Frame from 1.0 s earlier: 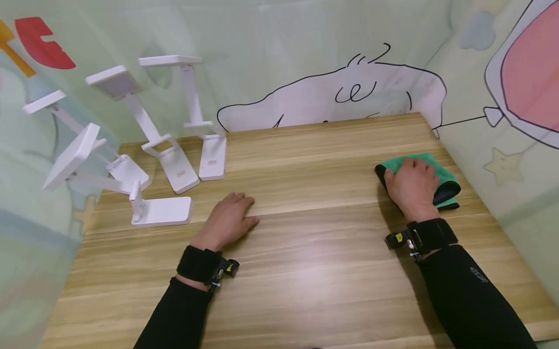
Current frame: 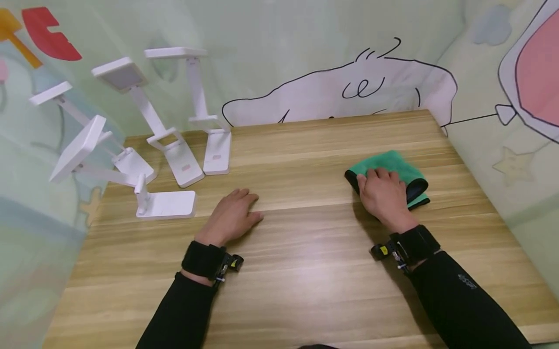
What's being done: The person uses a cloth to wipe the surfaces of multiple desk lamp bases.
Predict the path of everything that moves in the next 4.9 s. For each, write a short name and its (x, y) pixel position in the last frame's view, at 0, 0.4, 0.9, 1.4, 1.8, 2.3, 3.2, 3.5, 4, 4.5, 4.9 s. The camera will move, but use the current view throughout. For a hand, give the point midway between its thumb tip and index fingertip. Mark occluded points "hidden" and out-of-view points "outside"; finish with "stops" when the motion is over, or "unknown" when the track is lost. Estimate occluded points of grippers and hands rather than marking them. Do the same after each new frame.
green cloth with black trim: (391, 173) (364, 179) (363, 182) (342, 182) (338, 176) (341, 174) (341, 174) (346, 169) (351, 167) (354, 168) (355, 169)
white folding desk lamp: (116, 177) (116, 177) (116, 177) (116, 177) (115, 175) (116, 175) (147, 175) (169, 171) (205, 161) (236, 152) (263, 146)
left hand: (266, 205) (260, 201) (250, 193) (239, 188) (204, 186) (198, 193) (220, 200) (235, 200) (260, 198) (280, 195) (295, 194)
right hand: (371, 176) (373, 173) (367, 179) (352, 177) (348, 170) (350, 170) (352, 169) (357, 164) (360, 161) (364, 162) (365, 161)

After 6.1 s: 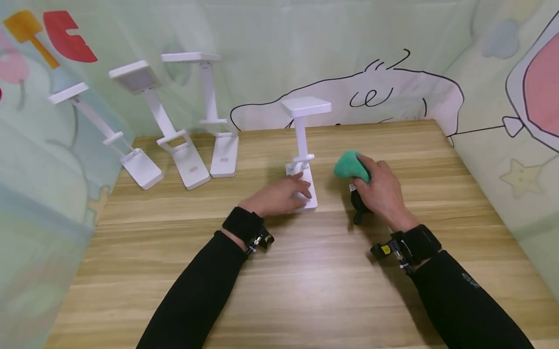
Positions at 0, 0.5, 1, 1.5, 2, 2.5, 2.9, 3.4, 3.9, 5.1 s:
green cloth with black trim: (354, 172) (319, 180) (300, 181) (299, 180) (302, 181) (308, 188) (304, 179) (304, 183) (308, 186) (325, 170)
left hand: (311, 198) (301, 174) stops
right hand: (363, 165) (327, 178) (304, 180) (306, 179) (310, 181) (314, 186) (310, 180) (309, 183) (312, 188) (325, 167)

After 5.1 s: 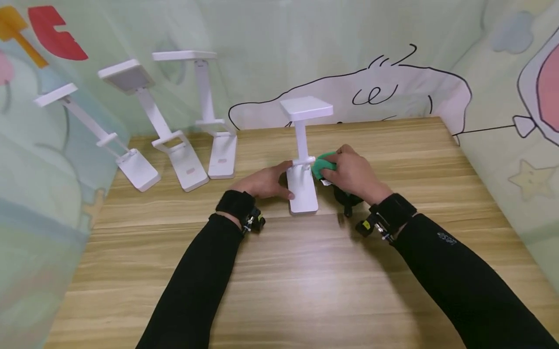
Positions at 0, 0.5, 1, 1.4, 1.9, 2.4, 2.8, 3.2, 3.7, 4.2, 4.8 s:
green cloth with black trim: (327, 172) (325, 179) (325, 200) (308, 182) (310, 202) (295, 186) (320, 201) (309, 191) (327, 166) (320, 178) (323, 196)
right hand: (326, 169) (319, 170) (330, 196) (314, 178) (317, 205) (305, 192) (325, 202) (314, 192) (334, 165) (331, 185) (328, 195)

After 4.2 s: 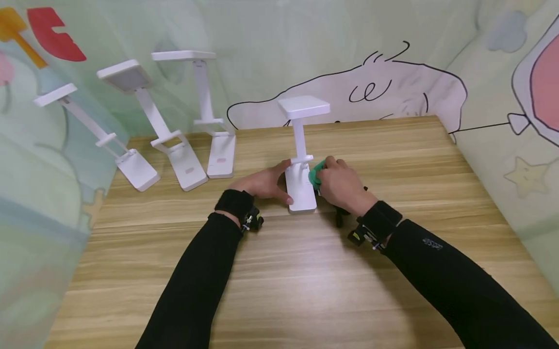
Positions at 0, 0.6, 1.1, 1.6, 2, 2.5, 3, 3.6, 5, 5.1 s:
green cloth with black trim: (318, 176) (321, 194) (301, 192) (321, 192) (289, 208) (307, 206) (314, 199) (303, 205) (334, 201) (334, 183)
right hand: (329, 183) (326, 193) (307, 194) (326, 195) (296, 210) (315, 210) (321, 203) (310, 208) (332, 196) (332, 178)

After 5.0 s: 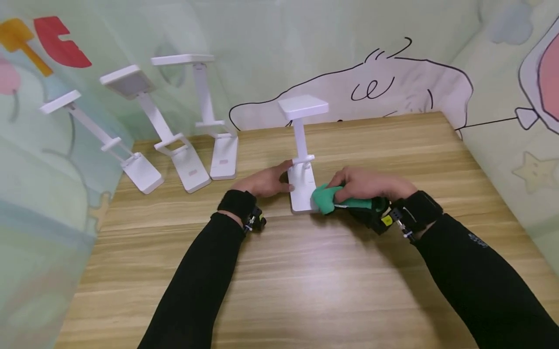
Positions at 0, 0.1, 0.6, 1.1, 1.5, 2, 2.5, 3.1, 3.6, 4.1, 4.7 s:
green cloth with black trim: (336, 201) (336, 183) (321, 172) (329, 222) (306, 179) (312, 199) (313, 179) (317, 210) (292, 205) (308, 206) (335, 192)
right hand: (334, 196) (335, 178) (332, 178) (337, 217) (314, 178) (315, 199) (315, 179) (321, 209) (302, 208) (318, 211) (336, 190)

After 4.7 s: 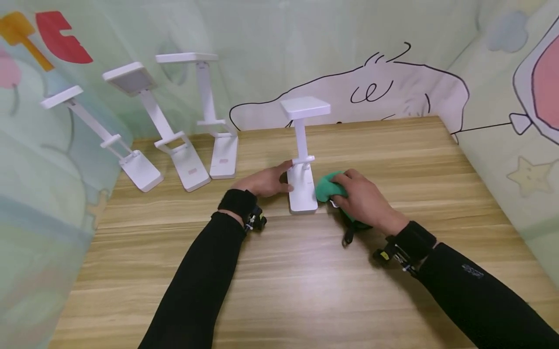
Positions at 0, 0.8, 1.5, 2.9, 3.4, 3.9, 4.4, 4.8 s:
green cloth with black trim: (334, 193) (334, 195) (302, 203) (281, 186) (298, 183) (281, 192) (297, 184) (272, 181)
left hand: (300, 173) (299, 172) (310, 183) (285, 183) (301, 178) (284, 193) (302, 184) (275, 183)
right hand: (335, 190) (337, 188) (314, 190) (314, 199) (314, 203) (313, 199) stops

